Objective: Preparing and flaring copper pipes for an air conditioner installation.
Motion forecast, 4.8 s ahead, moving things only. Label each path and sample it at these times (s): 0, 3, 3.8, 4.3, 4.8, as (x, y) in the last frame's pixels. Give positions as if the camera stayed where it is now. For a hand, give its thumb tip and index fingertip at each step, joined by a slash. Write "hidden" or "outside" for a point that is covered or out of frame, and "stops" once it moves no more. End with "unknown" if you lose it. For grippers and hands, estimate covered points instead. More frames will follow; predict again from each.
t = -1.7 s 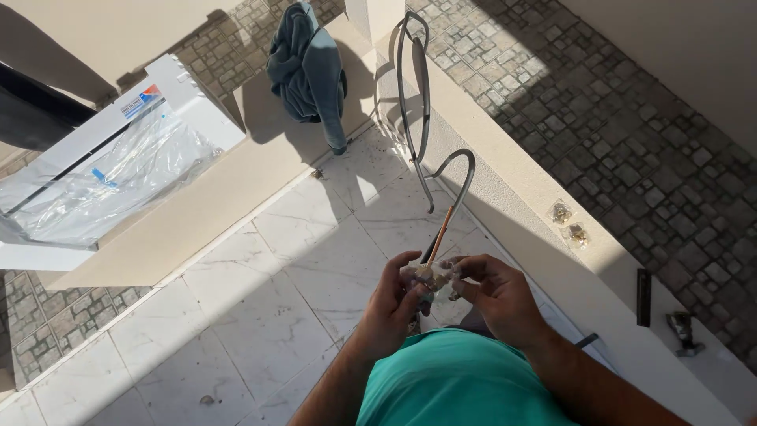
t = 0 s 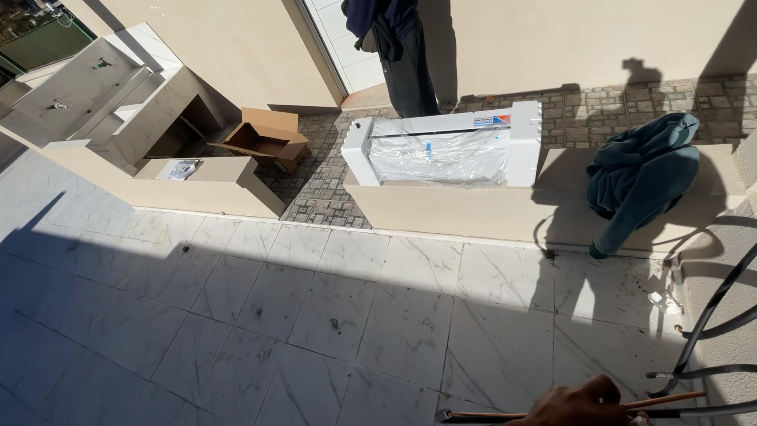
copper pipe with black insulation: (509, 417) outside hidden hidden outside
right hand: (643, 358)/(618, 365) outside outside outside outside

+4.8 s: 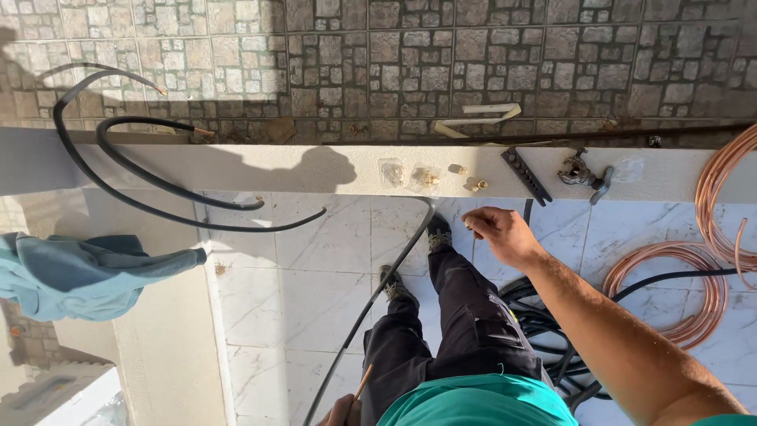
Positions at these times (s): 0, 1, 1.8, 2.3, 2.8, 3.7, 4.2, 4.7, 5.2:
copper pipe with black insulation: (384, 282) outside (473, 397) (490, 286) (498, 227) outside outside outside outside
metal flaring bar with holes: (526, 175) (526, 175) (526, 175) (517, 170) (524, 193) outside outside outside outside
brass flare nut: (468, 224) outside outside hidden hidden hidden hidden hidden hidden
left hand: (352, 383)/(347, 384) outside outside unknown
right hand: (471, 216)/(468, 214) outside outside (518, 190)/(532, 181) (525, 214)/(542, 208) outside outside outside outside

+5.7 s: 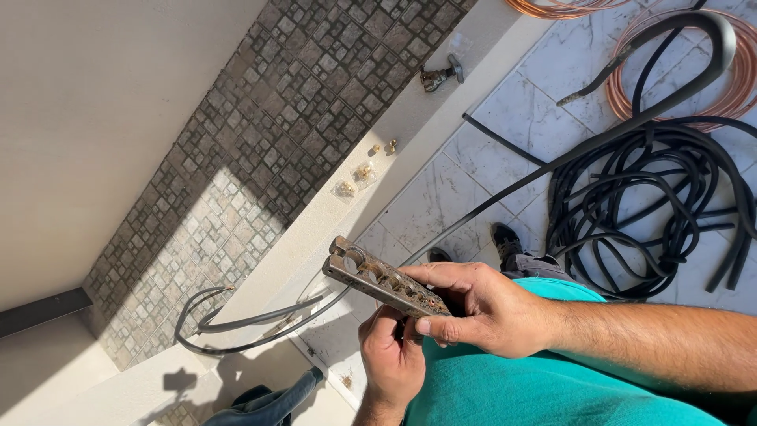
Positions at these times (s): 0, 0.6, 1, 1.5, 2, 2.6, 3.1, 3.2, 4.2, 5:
copper pipe with black insulation: (556, 164) (558, 153) (559, 158) (555, 170) (570, 173) (570, 176) (581, 196) (581, 200) (582, 174) (545, 197)
metal flaring bar with holes: (388, 284) (395, 304) (394, 302) (391, 308) (408, 301) (423, 315) (428, 316) (428, 313) (417, 282) (388, 264)
brass flare nut: hidden hidden hidden hidden (413, 334) hidden hidden hidden (421, 312) (394, 295)
left hand: (422, 311)/(420, 300) (429, 328)/(423, 318) (421, 326)/(419, 319) (326, 298)/(367, 265) (357, 316)/(383, 276) (434, 338)/(430, 321) (443, 348)/(442, 322) (443, 347)/(441, 323) (339, 221)/(383, 246) (335, 213)/(368, 242)
right hand: (423, 334)/(393, 279) (427, 349)/(392, 291) (424, 352)/(395, 292) (423, 347)/(396, 295) (430, 344)/(401, 293) (460, 348)/(400, 302) (465, 353)/(406, 309) (465, 356)/(405, 315) (431, 318)/(411, 279) (400, 302)/(402, 278)

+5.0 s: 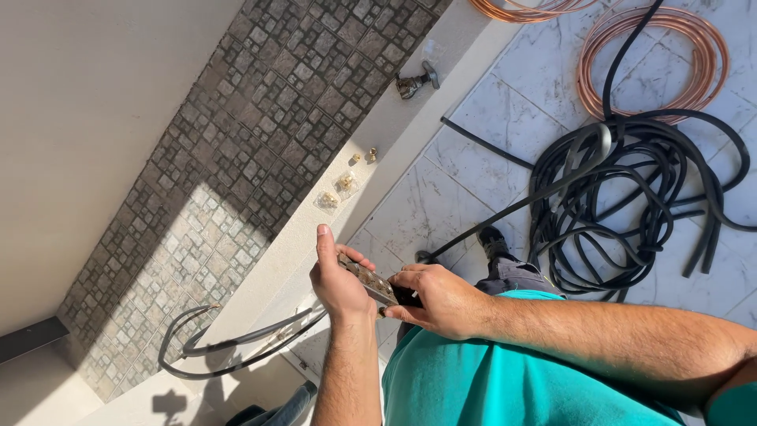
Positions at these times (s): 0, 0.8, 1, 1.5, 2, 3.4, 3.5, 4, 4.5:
copper pipe with black insulation: (526, 202) (475, 125) (463, 93) (413, 90) (395, 79) (444, 162) (444, 140) (409, 114) (401, 166)
metal flaring bar with holes: (373, 282) (375, 217) (385, 210) (377, 195) (357, 209) (414, 337) (424, 331) (434, 344) (463, 369)
flaring yoke with screw handle: (415, 83) (415, 83) (415, 83) (414, 100) (447, 201) (477, 309) (481, 306) (472, 311) (494, 326)
left hand: (316, 231)/(352, 258) (324, 192)/(361, 206) (336, 192)/(371, 209) (318, 192)/(368, 205) (296, 211)/(350, 216) (370, 365)/(412, 320) (371, 366)/(412, 321) (434, 393)/(442, 325) (478, 405)/(471, 339)
right hand: (388, 318)/(389, 292) (392, 234)/(389, 213) (411, 176)/(403, 171) (426, 107)/(425, 95) (471, 209)/(445, 188) (511, 331)/(474, 295) (512, 326)/(474, 290) (514, 334)/(475, 290) (534, 347)/(493, 305)

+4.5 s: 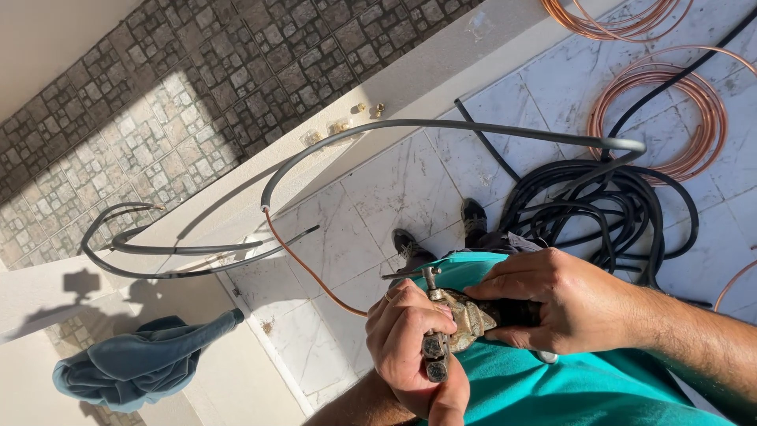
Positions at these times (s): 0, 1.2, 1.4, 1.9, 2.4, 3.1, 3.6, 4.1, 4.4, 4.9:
copper pipe with black insulation: (444, 123) (418, 136) (422, 149) (433, 128) (437, 133) (435, 133) (453, 104) (434, 132) (431, 114) (458, 124)
metal flaring bar with holes: (435, 348) (428, 339) (423, 331) (423, 346) (424, 345) (429, 357) (440, 380) (444, 376) (449, 378) (443, 379)
flaring yoke with screw handle: (475, 316) (459, 317) (458, 313) (462, 314) (472, 310) (470, 315) (490, 337) (489, 333) (493, 331) (499, 337)
left hand: (448, 388)/(446, 321) (451, 339)/(428, 308) (449, 339)/(429, 298) (449, 345)/(425, 308) (459, 349)/(433, 310) (457, 355)/(434, 317) (466, 367)/(452, 337) (464, 368)/(452, 327) (467, 368)/(457, 339) (466, 373)/(456, 331)
right hand: (497, 345)/(472, 295) (486, 341)/(453, 294) (486, 334)/(452, 290) (492, 331)/(458, 292) (513, 301)/(506, 276) (527, 305)/(508, 274) (444, 274)/(428, 291) (428, 272)/(418, 296) (461, 287)/(449, 282) (418, 301)/(405, 292)

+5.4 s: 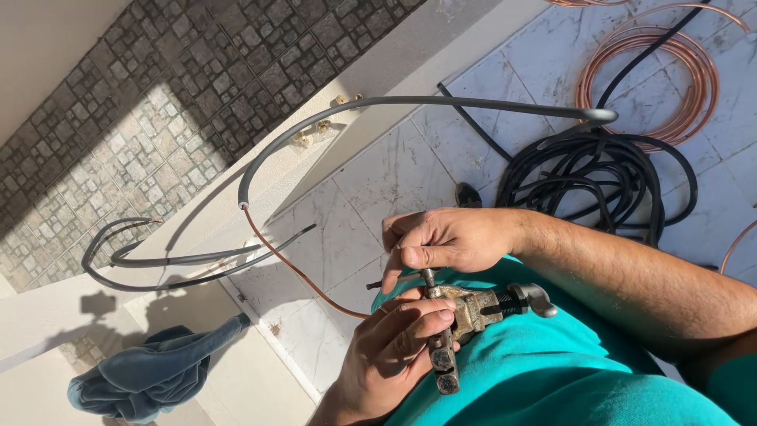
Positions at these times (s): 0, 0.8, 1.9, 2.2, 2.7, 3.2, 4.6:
copper pipe with black insulation: (414, 99) (417, 91) (515, 92) (529, 75) (540, 93) (525, 161) (403, 88)
metal flaring bar with holes: (442, 353) (435, 357) (391, 323) (386, 338) (416, 338) (417, 337) (394, 340)
flaring yoke with screw handle: (479, 309) (477, 306) (452, 317) (463, 342) (484, 336) (496, 334) (453, 288)
left hand: (449, 338)/(449, 308) (451, 342)/(441, 313) (356, 365)/(393, 306) (340, 370)/(402, 319) (390, 372)/(393, 298) (452, 323)/(442, 304) (360, 392)/(395, 285)
right hand: (414, 266)/(391, 283) (468, 287)/(453, 284) (375, 247)/(385, 255) (445, 258)/(392, 246) (451, 277)/(436, 267) (468, 281)/(466, 259) (514, 280)/(532, 245)

